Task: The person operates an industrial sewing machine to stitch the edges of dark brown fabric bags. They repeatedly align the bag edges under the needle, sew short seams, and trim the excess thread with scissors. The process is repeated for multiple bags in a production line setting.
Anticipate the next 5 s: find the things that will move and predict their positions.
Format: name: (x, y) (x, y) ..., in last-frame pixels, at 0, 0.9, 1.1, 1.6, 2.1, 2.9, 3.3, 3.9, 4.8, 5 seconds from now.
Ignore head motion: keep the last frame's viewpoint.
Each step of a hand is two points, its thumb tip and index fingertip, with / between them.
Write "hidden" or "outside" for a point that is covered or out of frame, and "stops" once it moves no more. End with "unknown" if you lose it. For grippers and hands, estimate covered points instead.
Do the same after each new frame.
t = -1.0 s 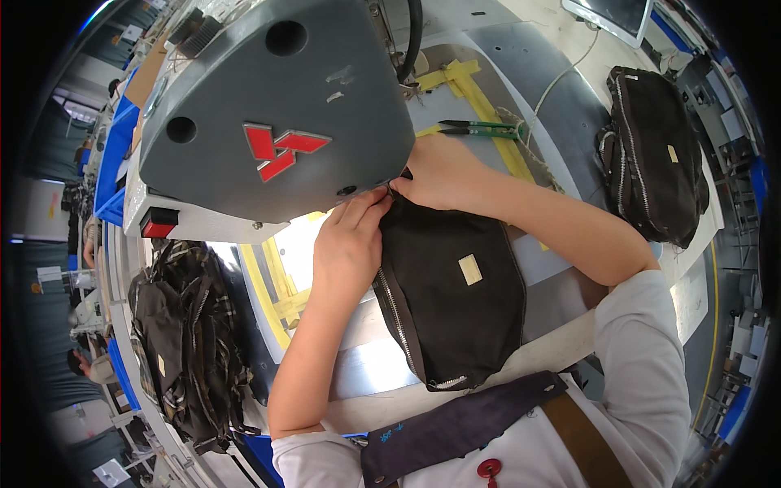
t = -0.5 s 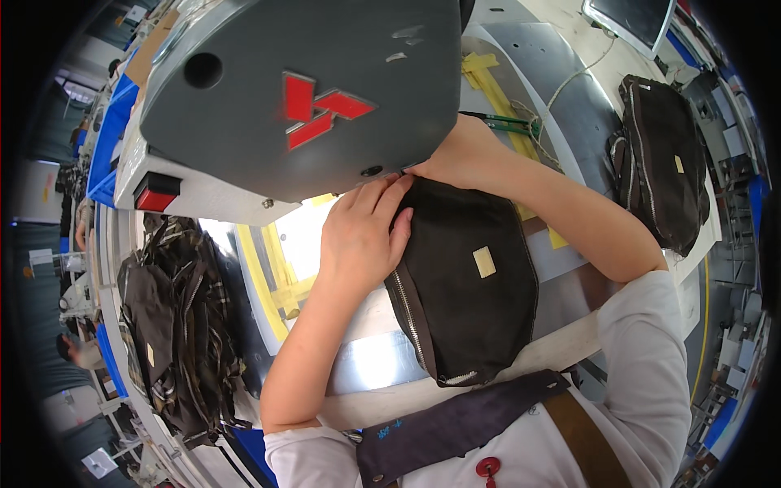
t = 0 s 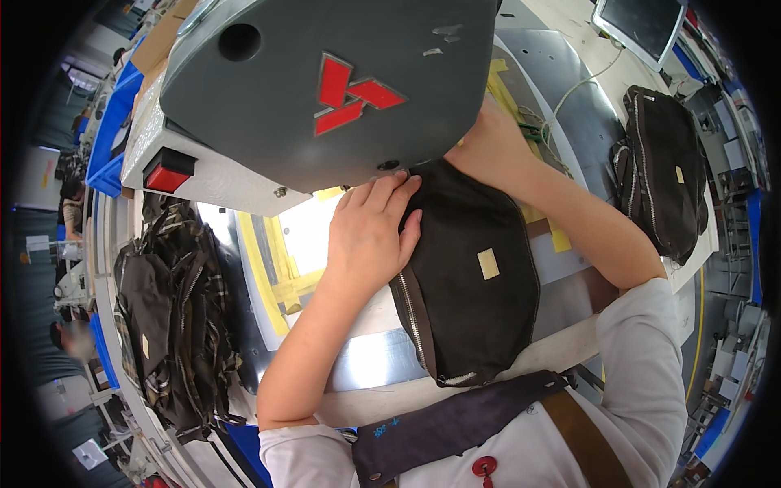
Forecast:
left hand: (412, 213)/(416, 181) (411, 214)/(413, 182) (410, 217)/(412, 183) (400, 224)/(403, 191) (405, 225)/(404, 188) (403, 223)/(400, 189) (407, 223)/(403, 189) (402, 213)/(396, 178) (402, 227)/(400, 189) (402, 226)/(399, 188)
right hand: (430, 136)/(435, 132) (436, 180)/(430, 171) (436, 189)/(429, 177) (435, 198)/(429, 185) (439, 194)/(432, 182) (440, 189)/(429, 175) (440, 188)/(428, 171) (437, 176)/(425, 160) (442, 193)/(428, 173) (442, 192)/(428, 173)

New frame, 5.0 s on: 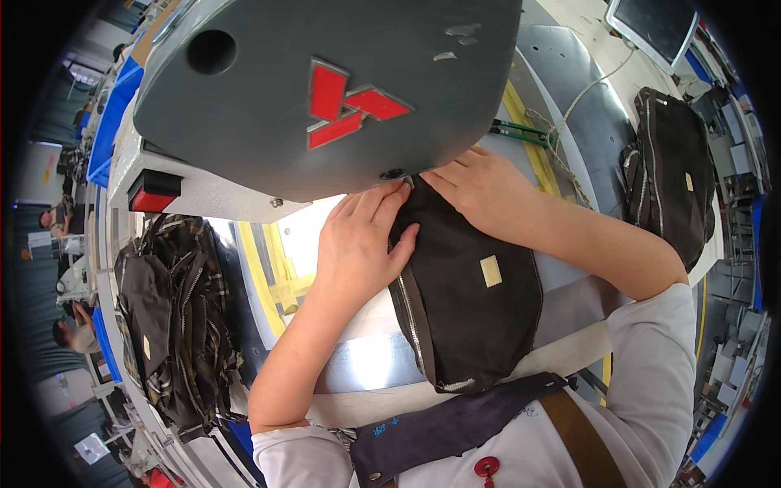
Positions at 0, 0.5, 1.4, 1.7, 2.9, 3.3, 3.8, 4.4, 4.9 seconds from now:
dark brown zippered bag: (469, 284) (469, 281) (472, 273) (490, 327) (471, 342) (475, 348) (475, 343) (475, 339) (476, 353)
green thread snips: (517, 131) (517, 131) (517, 131) (517, 131) (460, 206) (472, 230) (483, 217) stops
left hand: (406, 227)/(404, 188) (406, 222)/(414, 193) (414, 215)/(419, 187) (435, 257)/(425, 227) (430, 289)/(440, 270) (434, 288)/(431, 264) (444, 286)/(434, 273) (434, 276)/(419, 263) (422, 293)/(423, 291)
right hand: (448, 192)/(435, 172) (446, 185)/(431, 165) (454, 175)/(436, 161) (476, 258)/(463, 255) (461, 224)/(471, 204) (472, 231)/(474, 215) (446, 262)/(451, 264) (450, 270)/(452, 256) (464, 310)/(463, 313)

